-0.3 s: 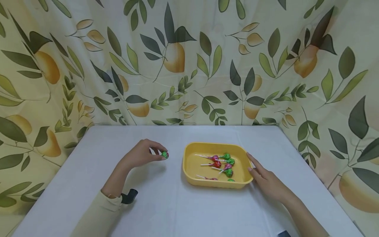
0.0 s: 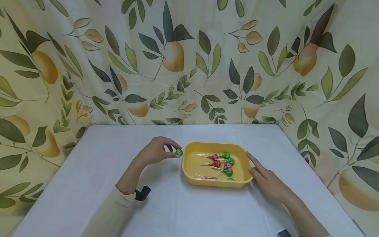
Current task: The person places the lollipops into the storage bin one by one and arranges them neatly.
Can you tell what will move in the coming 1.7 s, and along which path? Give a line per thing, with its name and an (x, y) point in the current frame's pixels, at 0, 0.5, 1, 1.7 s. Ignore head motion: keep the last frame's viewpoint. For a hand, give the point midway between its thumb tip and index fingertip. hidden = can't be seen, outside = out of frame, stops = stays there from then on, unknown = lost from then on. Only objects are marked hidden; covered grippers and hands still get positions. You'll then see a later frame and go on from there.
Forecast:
green lollipop: (178, 152) (199, 155) (212, 163) (215, 171)
left hand: (187, 154) (207, 156) (219, 165) (223, 174)

